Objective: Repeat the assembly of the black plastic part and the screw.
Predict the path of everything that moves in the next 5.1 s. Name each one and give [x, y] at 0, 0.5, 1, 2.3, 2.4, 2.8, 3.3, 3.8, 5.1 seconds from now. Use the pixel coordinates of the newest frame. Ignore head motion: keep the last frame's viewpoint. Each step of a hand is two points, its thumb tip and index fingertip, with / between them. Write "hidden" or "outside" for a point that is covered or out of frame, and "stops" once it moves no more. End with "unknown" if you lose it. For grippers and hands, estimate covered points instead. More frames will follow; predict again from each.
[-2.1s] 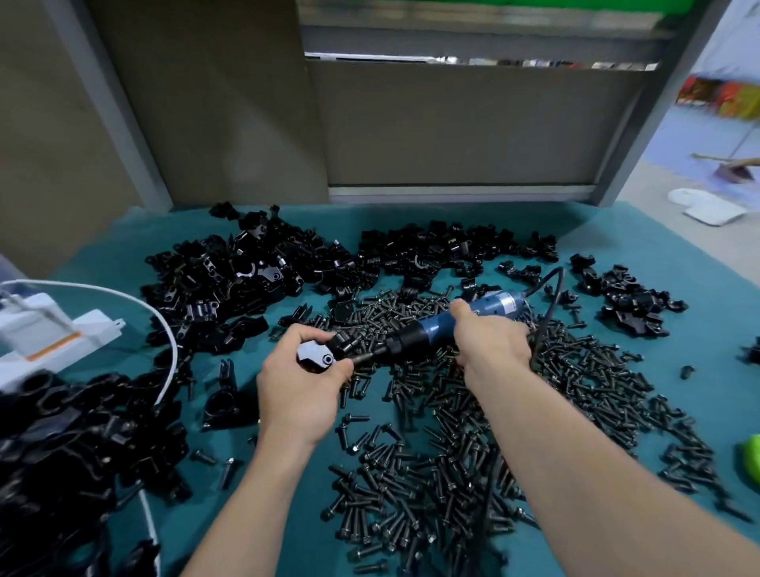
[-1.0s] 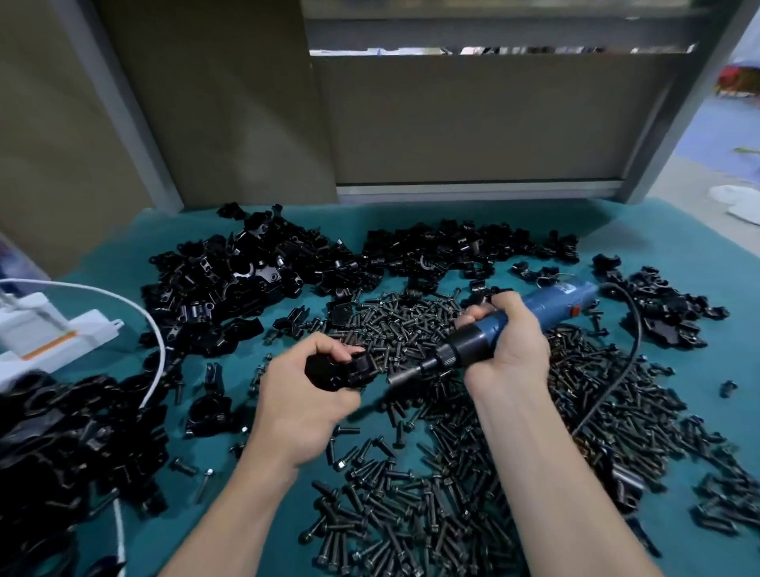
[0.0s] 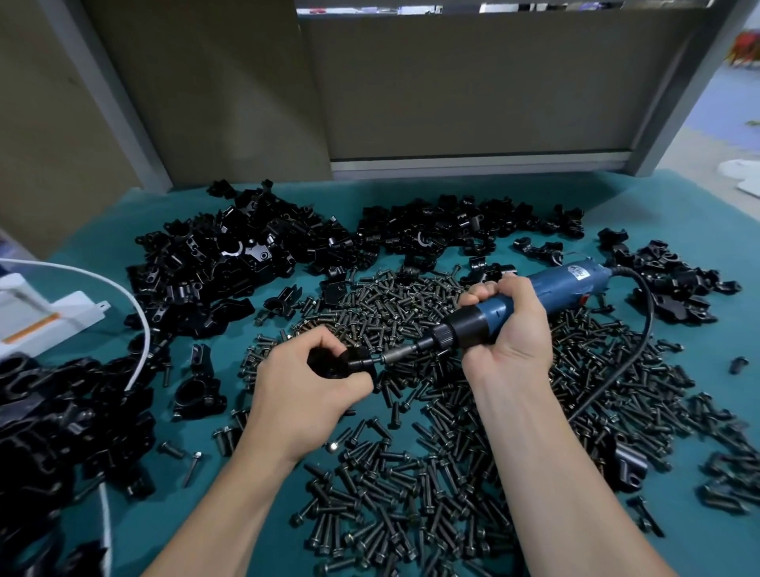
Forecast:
blue electric screwdriver: [501, 312] [502, 317] [501, 315] [497, 313] [497, 311] [493, 310] [485, 307] [468, 312] [429, 353]
black plastic clamp with screw: [341, 362] [351, 371] [350, 371] [351, 375] [351, 375] [345, 369] [333, 359] [247, 319] [336, 362]
left hand: [362, 390]/[350, 368] [395, 385]/[373, 382] [390, 386]/[364, 392] [390, 389]/[370, 387] [392, 390]/[370, 389] [393, 378]/[363, 394] [381, 364]/[354, 382] [241, 304]/[244, 363] [343, 338]/[346, 319]
right hand: [485, 277]/[499, 281] [488, 279]/[504, 285] [484, 281]/[502, 285] [478, 281]/[496, 283] [477, 280]/[496, 283] [477, 277]/[492, 278] [494, 268]/[493, 272] [466, 271]/[470, 286] [328, 369]/[330, 338]

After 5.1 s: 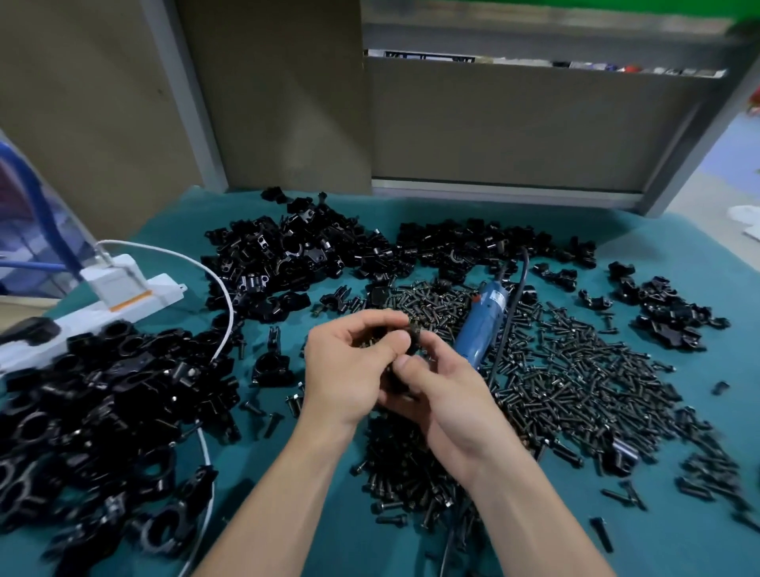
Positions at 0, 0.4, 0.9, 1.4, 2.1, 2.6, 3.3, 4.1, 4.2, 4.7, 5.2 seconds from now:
black plastic clamp with screw: [395, 351] [252, 334] [107, 396] hidden hidden hidden hidden hidden hidden hidden hidden
black plastic clamp body: hidden hidden hidden hidden [345, 260] [415, 294] [435, 307] [430, 311] [424, 309] [410, 302] [403, 319]
left hand: [400, 333]/[409, 317] [228, 336]/[243, 311] [118, 423]/[7, 382] [348, 319]/[327, 289] [361, 320]/[333, 284] [407, 312]/[402, 272] [429, 334]/[428, 289] [449, 329]/[457, 289] [441, 320]/[450, 288] [385, 284]/[423, 269] [389, 293]/[427, 288]
right hand: [390, 356]/[389, 332] [260, 328]/[252, 321] [104, 370]/[108, 381] [322, 283]/[332, 235] [360, 263]/[343, 245] [416, 312]/[414, 279] [424, 310]/[423, 300] [431, 316]/[443, 304] [433, 304]/[446, 308] [419, 328]/[410, 317] [409, 326]/[414, 325]

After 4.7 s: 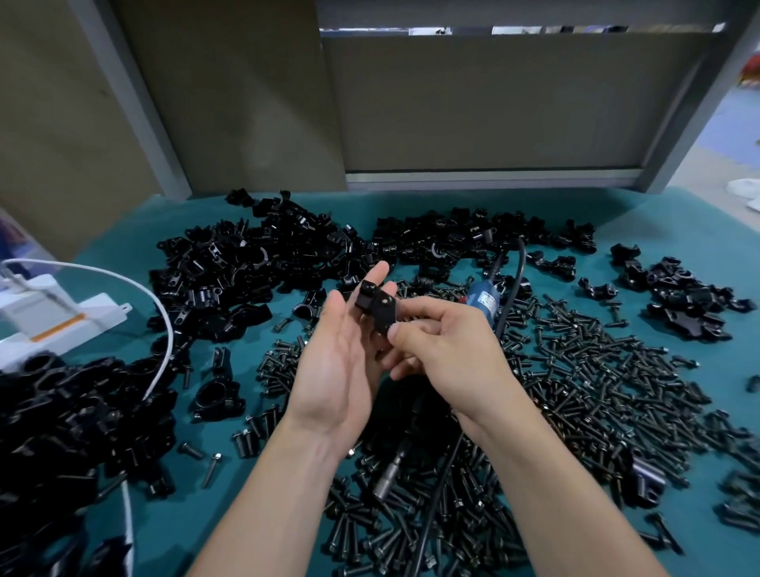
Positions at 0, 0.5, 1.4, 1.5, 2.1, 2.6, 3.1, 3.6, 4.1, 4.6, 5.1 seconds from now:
black plastic clamp body: [375, 306] [369, 326] [404, 317] [396, 313] [354, 324] [354, 322] [369, 324] [375, 336] [381, 341] [383, 334] [378, 347]
black plastic clamp half: hidden hidden hidden hidden hidden hidden [411, 294] [390, 333] [394, 330] stops
left hand: [341, 286]/[389, 264] [351, 297]/[396, 287] [382, 314]/[403, 274] [397, 322]/[417, 292] [380, 317]/[387, 319] [375, 318]/[384, 317] [410, 322]/[408, 307] [403, 342]/[411, 333] [403, 345]/[397, 310] [388, 362]/[399, 297] [381, 297]/[429, 310]
right hand: [390, 336]/[376, 323] [376, 334]/[382, 333] [387, 334]/[408, 319] [389, 333]/[397, 311] [428, 272]/[416, 255] [445, 252]/[418, 255] [424, 289]/[418, 278] [415, 324]/[386, 315] [397, 320]/[397, 281] [400, 348]/[385, 296] [407, 333]/[384, 306]

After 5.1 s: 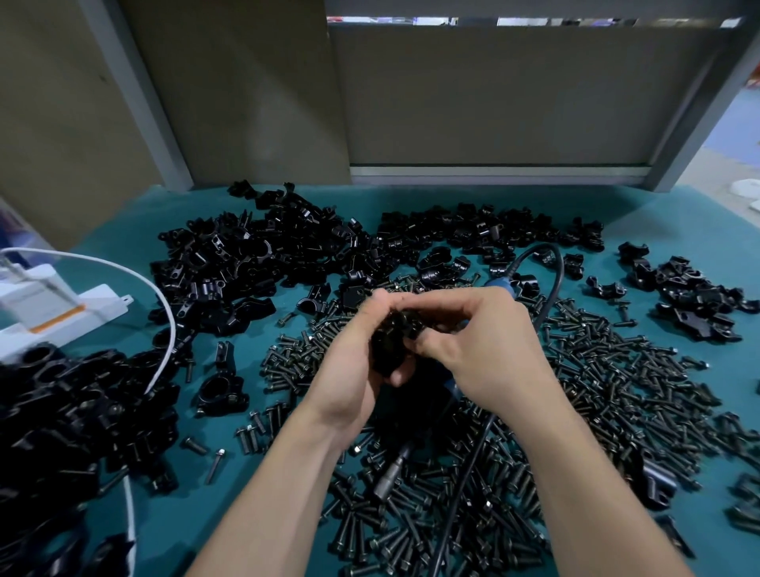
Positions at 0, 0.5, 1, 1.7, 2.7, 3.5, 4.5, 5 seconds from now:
blue electric screwdriver: [446, 376] [446, 376] [446, 376] [446, 376] [446, 376] [499, 415] [511, 417] [511, 417]
black plastic clamp body: [386, 344] [377, 337] [376, 341] [371, 347] [364, 344] [328, 329] [328, 329] [368, 339]
black plastic clamp half: [404, 325] [403, 323] [389, 321] [382, 330] [375, 327] [334, 317] [336, 318] [375, 327]
dark metal screw: hidden hidden hidden hidden hidden hidden [419, 326] [410, 307]
left hand: [390, 293]/[438, 307] [369, 282]/[414, 310] [369, 280]/[412, 321] [372, 289]/[416, 312] [367, 290]/[406, 313] [328, 289]/[345, 303] [328, 288]/[348, 303] [369, 294]/[388, 321]
right hand: [415, 330]/[393, 303] [407, 336]/[392, 303] [377, 336]/[381, 301] [369, 347]/[365, 307] [376, 338]/[368, 299] [461, 349]/[479, 361] [416, 325]/[419, 334] [421, 303]/[417, 304]

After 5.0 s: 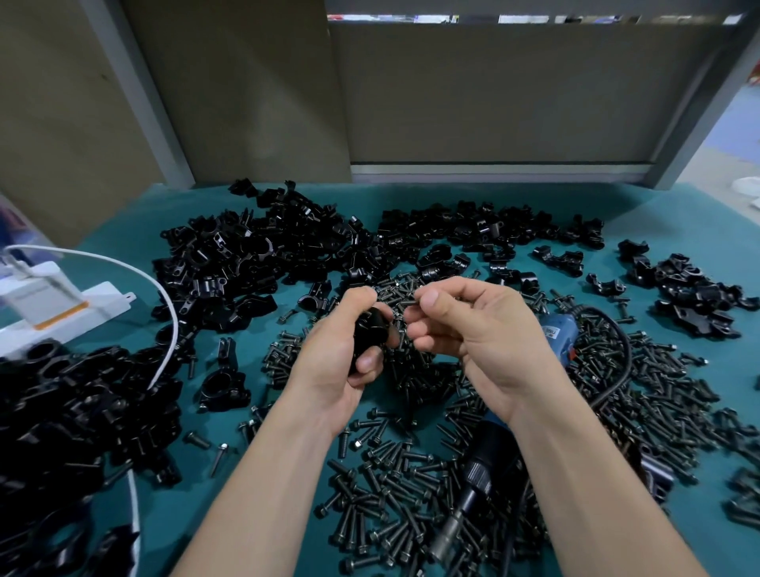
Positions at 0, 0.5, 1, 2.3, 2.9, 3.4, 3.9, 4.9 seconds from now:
black plastic clamp body: [368, 335] [371, 333] [373, 329] [380, 337] [383, 341] [384, 343] [379, 339] [375, 342]
dark metal screw: [410, 303] [386, 320] [386, 322] [387, 321] hidden hidden [390, 326] [382, 314]
left hand: [370, 291]/[389, 317] [367, 277]/[394, 314] [376, 286]/[407, 307] [383, 307]/[378, 341] [385, 308]/[375, 350] [384, 311]/[381, 352] [377, 306]/[392, 339] [372, 288]/[407, 324]
right hand: [421, 299]/[417, 300] [388, 330]/[389, 308] [381, 328]/[382, 319] [386, 324]/[401, 340] [385, 315]/[417, 352] [386, 321]/[403, 361] [392, 320]/[403, 343] [396, 315]/[393, 331]

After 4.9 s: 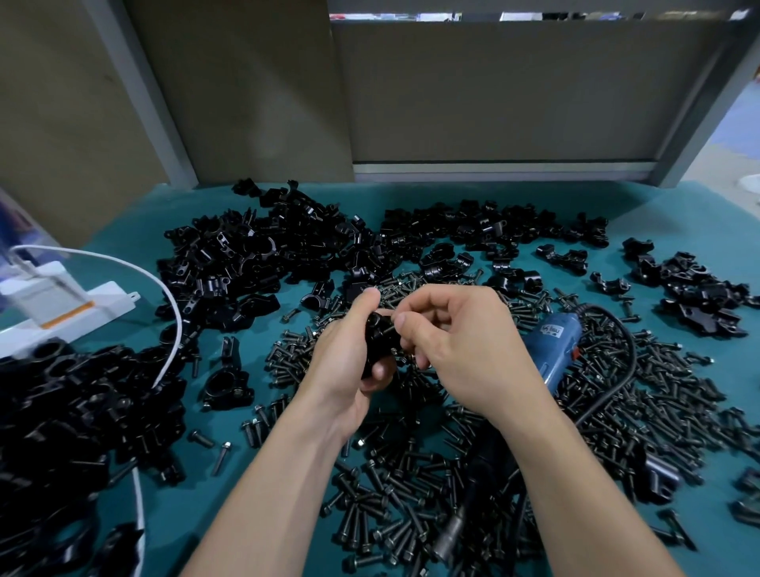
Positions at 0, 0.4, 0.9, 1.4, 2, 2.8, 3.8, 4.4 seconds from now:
blue electric screwdriver: [513, 410] [513, 410] [513, 410] [513, 410] [502, 404] [520, 314] [511, 307] [499, 292]
black plastic clamp half: [384, 330] [385, 332] [385, 334] [387, 339] [389, 341] [392, 344] [392, 333] [373, 331]
dark metal screw: [385, 313] [388, 321] [391, 331] [393, 337] hidden hidden [399, 341] [379, 337]
left hand: [375, 287]/[410, 322] [386, 314]/[396, 348] [384, 314]/[392, 342] [384, 315]/[396, 339] [396, 311]/[386, 333] [388, 318]/[408, 342] [391, 313]/[408, 337] [371, 311]/[391, 332]
right hand: [399, 314]/[396, 330] [384, 308]/[407, 351] [384, 342]/[404, 345] [395, 345]/[402, 351] [471, 367]/[540, 375] [481, 320]/[497, 280] [486, 275]/[482, 258] [500, 274]/[477, 265]

